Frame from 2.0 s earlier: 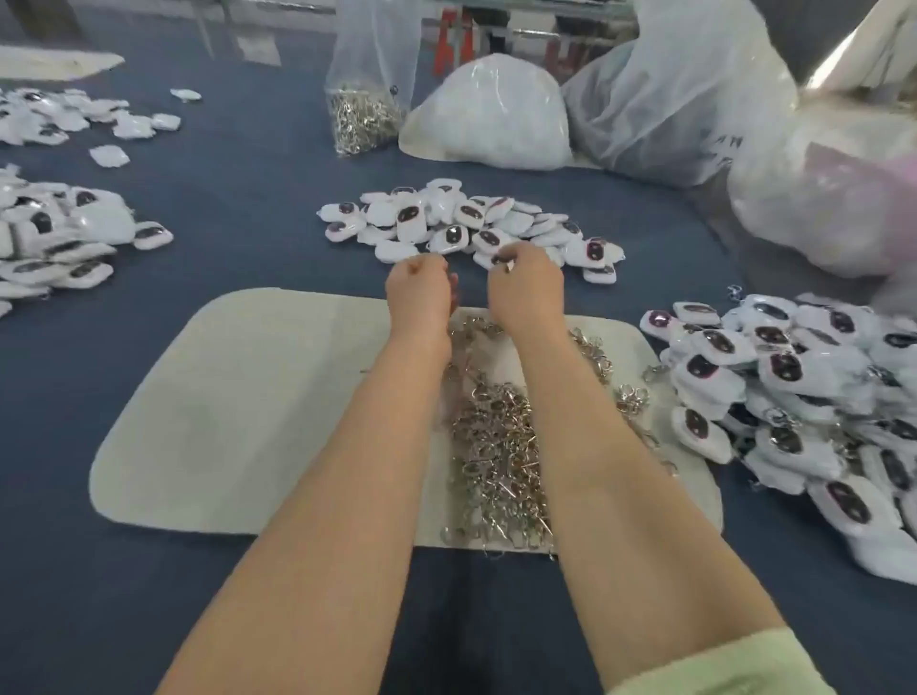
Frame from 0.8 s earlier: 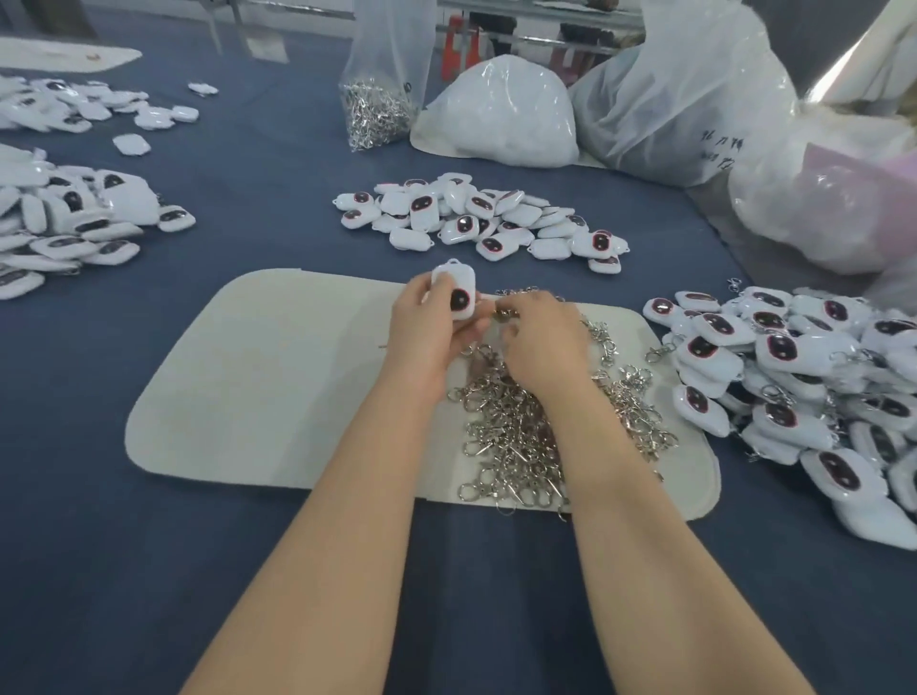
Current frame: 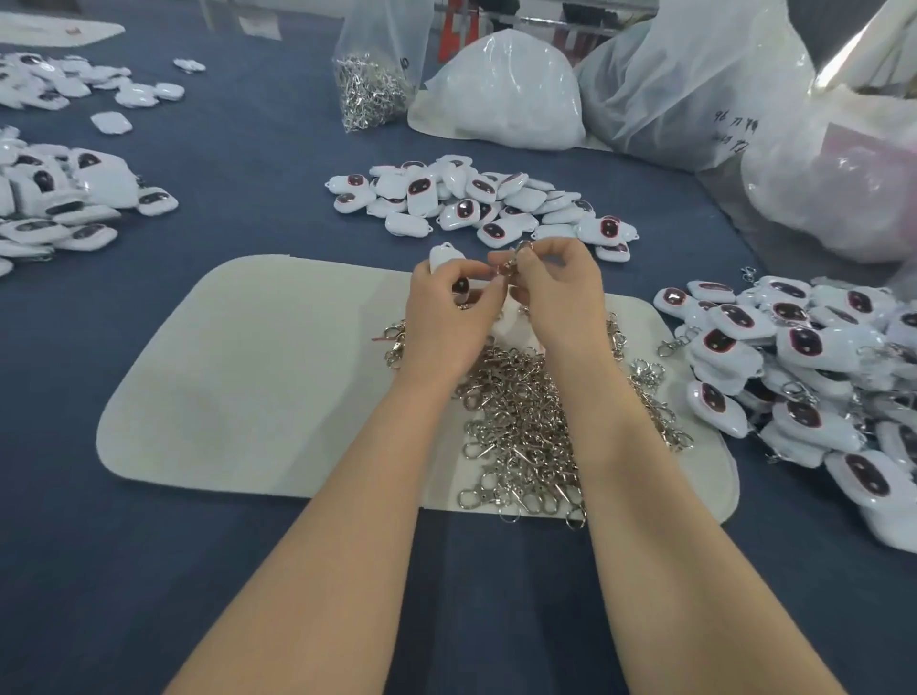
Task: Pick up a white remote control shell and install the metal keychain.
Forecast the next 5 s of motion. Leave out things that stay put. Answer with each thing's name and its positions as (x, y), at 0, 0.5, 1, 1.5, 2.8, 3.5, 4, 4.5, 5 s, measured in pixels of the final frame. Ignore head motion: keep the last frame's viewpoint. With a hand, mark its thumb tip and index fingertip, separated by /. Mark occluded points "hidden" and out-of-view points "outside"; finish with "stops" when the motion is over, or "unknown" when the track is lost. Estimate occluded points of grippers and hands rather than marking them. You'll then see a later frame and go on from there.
white remote shell with dark red button panel: (451, 271) (442, 266) (438, 268) (432, 266) (435, 264) (440, 264) (441, 266) (478, 281) (472, 281)
metal keychain clasp: (513, 265) (496, 266) (492, 268) (489, 277) (476, 276) (480, 278) (481, 279) (511, 278) (500, 287)
left hand: (500, 273)/(497, 269) (477, 268)/(482, 273) (469, 266)/(478, 269) (464, 268)/(468, 270) (464, 271)/(472, 275) (465, 273)/(473, 276) (467, 275)/(475, 277) (495, 280)/(481, 256) (482, 278)/(470, 257)
right hand: (523, 253)/(525, 251) (515, 260)/(515, 259) (507, 267)/(506, 258) (512, 283)/(504, 262) (484, 276)/(474, 263) (483, 277)/(485, 270) (486, 285)/(486, 281) (522, 274)/(520, 270) (512, 280)/(507, 278)

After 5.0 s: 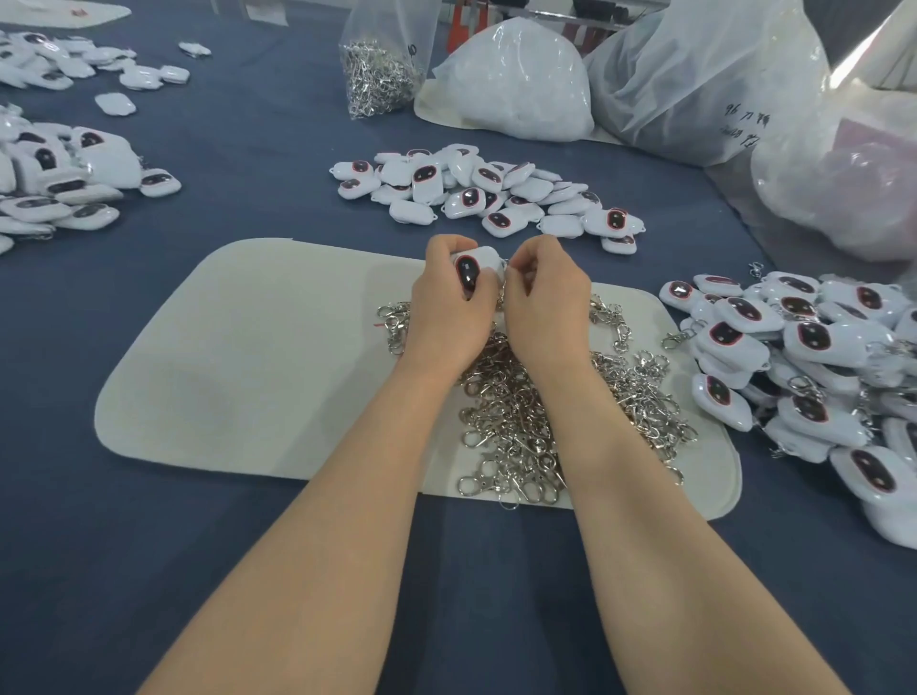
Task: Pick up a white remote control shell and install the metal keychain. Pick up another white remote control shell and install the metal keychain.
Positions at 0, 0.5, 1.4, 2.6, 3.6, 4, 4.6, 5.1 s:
white remote shell with dark red button panel: (476, 268) (475, 260) (470, 247) (469, 243) (460, 241) (478, 251) (711, 256) (693, 247)
metal keychain clasp: (504, 275) (498, 257) (503, 257) (498, 259) (492, 254) (553, 256) (644, 260) (720, 263)
left hand: (486, 265)/(475, 243) (474, 253)/(478, 251) (467, 239)/(469, 216) (469, 234)/(474, 213) (454, 233)/(457, 206) (475, 248)/(469, 194) (447, 257)/(442, 232) (450, 227)/(448, 213)
right hand: (517, 268)/(511, 266) (503, 251)/(495, 242) (505, 258)/(499, 258) (504, 261)/(496, 263) (501, 255)/(494, 263) (495, 247)/(486, 247) (556, 242)/(552, 224) (489, 220)/(492, 198)

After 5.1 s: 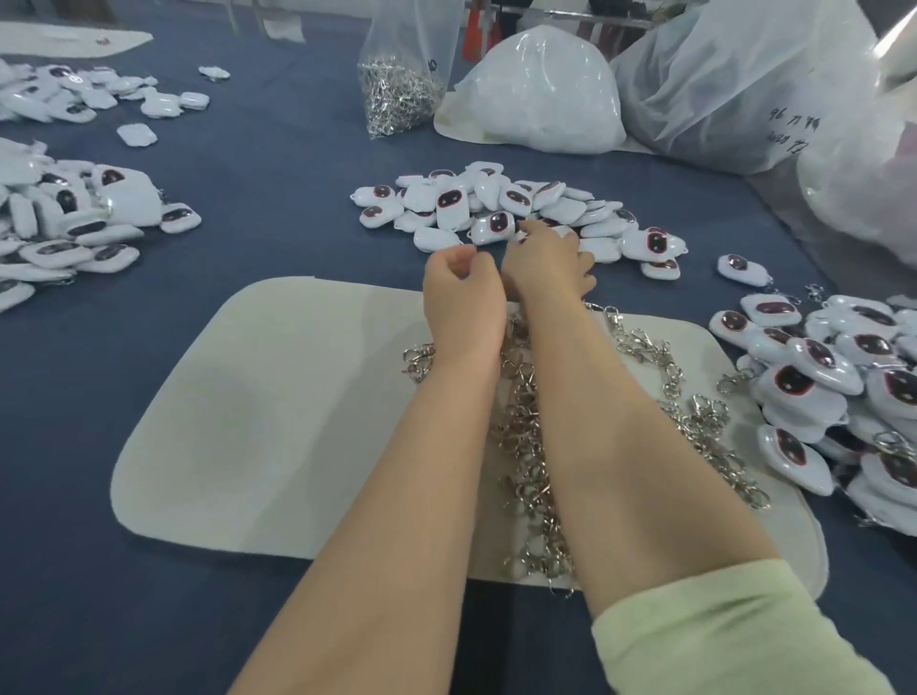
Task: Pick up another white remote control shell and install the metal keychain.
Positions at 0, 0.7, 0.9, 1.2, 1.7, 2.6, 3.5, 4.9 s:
white remote shell with dark red button panel: (533, 234) (503, 282) (467, 307) (454, 305) (455, 301) (478, 312) (471, 304) (469, 305)
metal keychain clasp: hidden hidden hidden hidden hidden (522, 337) (519, 302) (509, 300)
left hand: (481, 264)/(477, 247) (509, 275)/(491, 262) (469, 302)/(461, 295) (451, 307)/(444, 294) (453, 304)/(441, 287) (484, 303)/(461, 295) (512, 303)/(518, 305) (495, 305)/(501, 304)
right hand: (519, 248)/(521, 224) (528, 261)/(522, 250) (612, 284)/(592, 263) (583, 315)/(561, 275) (583, 265)/(577, 264) (530, 323)/(531, 324) (528, 294)/(512, 289) (521, 302)/(517, 298)

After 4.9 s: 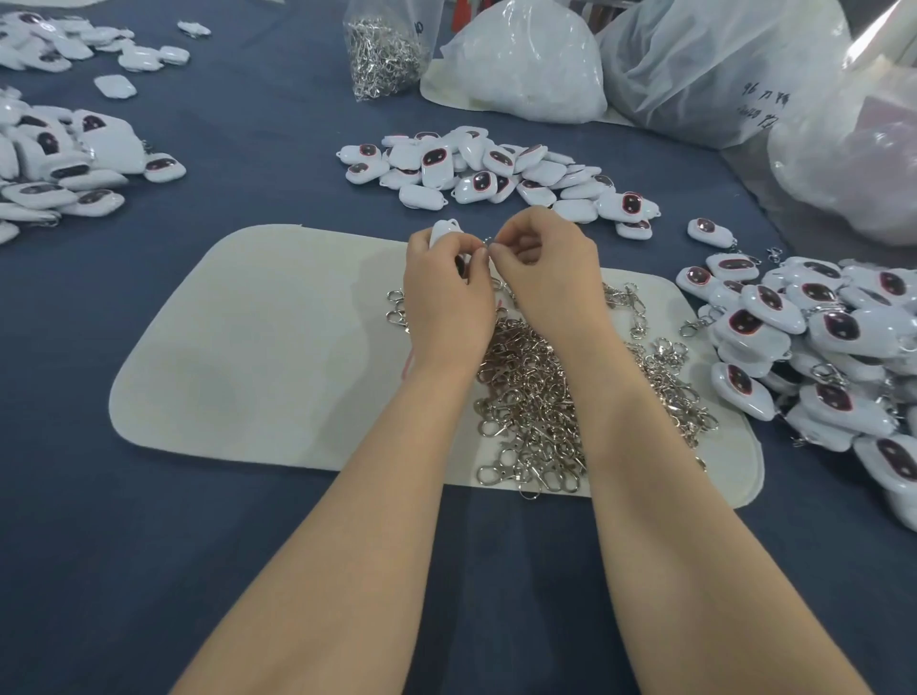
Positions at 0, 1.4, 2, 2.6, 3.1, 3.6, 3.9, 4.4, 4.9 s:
white remote shell with dark red button panel: (450, 245) (479, 247) (480, 256) (481, 253) (476, 242) (462, 234) (477, 229) (469, 234) (466, 237)
metal keychain clasp: (489, 245) (517, 245) (506, 254) (502, 259) (495, 227) (495, 233) (502, 231) (494, 231) (490, 222)
left hand: (475, 249)/(481, 250) (488, 241)/(463, 205) (487, 252)/(478, 228) (487, 250)/(489, 223) (469, 231)/(471, 220) (465, 231)/(463, 202) (475, 228)/(489, 197) (463, 226)/(461, 213) (466, 229)/(463, 212)
right hand: (499, 247)/(495, 243) (526, 242)/(528, 240) (515, 250)/(514, 250) (511, 259)/(505, 258) (502, 231)/(497, 220) (503, 230)/(489, 225) (520, 226)/(506, 232) (505, 239)/(490, 229) (497, 227)/(488, 222)

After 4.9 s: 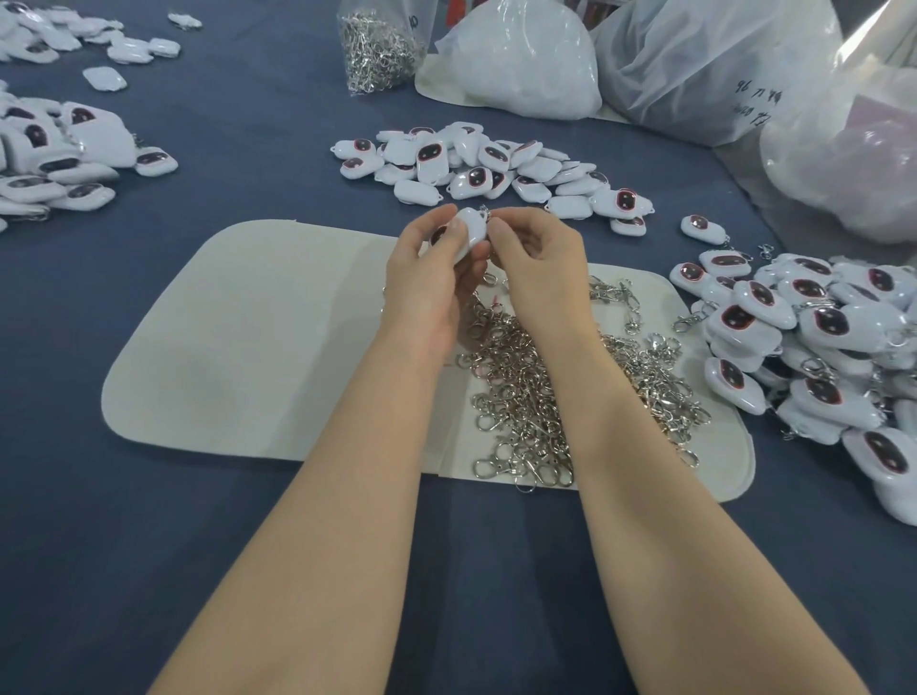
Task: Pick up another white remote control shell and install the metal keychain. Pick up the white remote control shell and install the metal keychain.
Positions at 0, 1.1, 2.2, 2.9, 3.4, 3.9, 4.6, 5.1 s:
white remote shell with dark red button panel: (461, 234) (486, 225) (472, 219) (688, 201) (745, 252) stops
white remote shell with dark red button panel: (470, 182) (470, 182) (470, 182) (470, 182) (470, 182) (474, 175) (473, 171) (490, 223)
metal keychain clasp: (486, 218) (505, 238) (503, 230) (726, 225) hidden hidden hidden hidden
left hand: (462, 225)/(459, 208) (484, 221)/(496, 181) (477, 224)/(486, 179) (466, 230)/(442, 208) (466, 203)/(461, 195) (461, 184)/(463, 182) (462, 179)/(463, 190) (490, 227)/(476, 225)
right hand: (493, 223)/(484, 218) (507, 230)/(499, 239) (509, 227)/(498, 241) (727, 191)/(722, 198) (494, 208)/(486, 179) (466, 192)/(470, 169) (497, 179)/(480, 165) (533, 250)/(509, 254)

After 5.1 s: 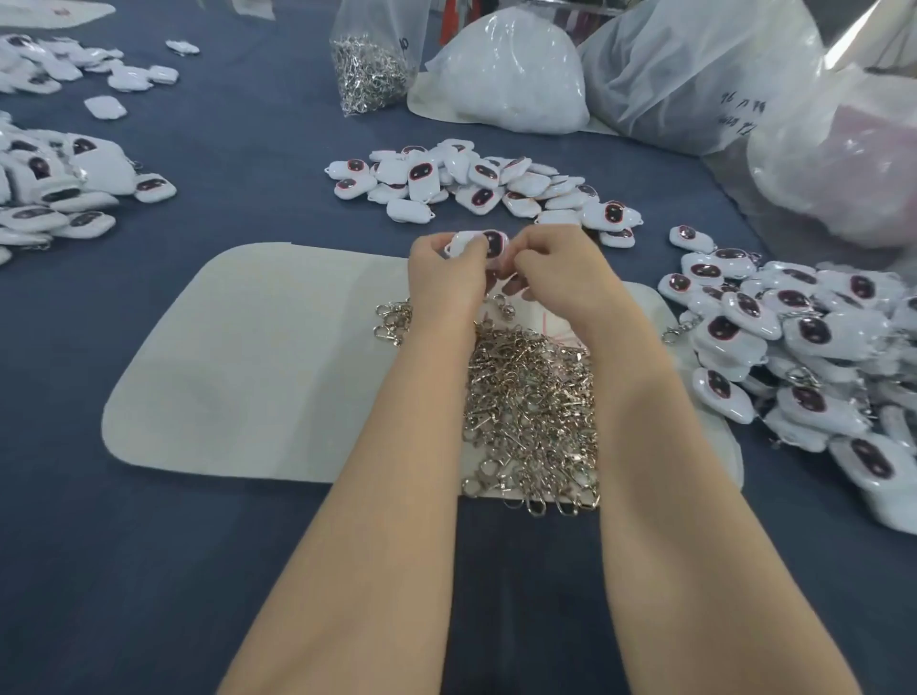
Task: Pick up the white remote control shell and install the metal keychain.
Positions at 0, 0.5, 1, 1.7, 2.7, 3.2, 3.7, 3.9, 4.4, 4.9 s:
white remote shell with dark red button panel: (477, 245) (471, 267) (464, 256) (466, 260) (456, 258) (455, 262) (457, 264) (455, 265) (456, 261) (482, 262)
metal keychain clasp: hidden (503, 301) (513, 248) (502, 255) (489, 266) (489, 264) (487, 268) (487, 269) (503, 264) (510, 268)
left hand: (480, 246)/(467, 243) (482, 260)/(462, 249) (482, 245)/(468, 238) (489, 262)/(488, 247) (478, 245)/(485, 254) (478, 252)/(490, 261) (472, 254)/(482, 258) (469, 253)/(480, 257) (482, 247)/(456, 243) (502, 249)/(487, 242)
right hand: (523, 267)/(499, 272) (505, 305)/(511, 288) (534, 248)/(532, 233) (520, 249)/(520, 186) (498, 241)/(489, 239) (498, 245)/(493, 248) (489, 258)/(493, 252) (489, 262)/(491, 256) (507, 254)/(510, 253) (522, 251)/(523, 253)

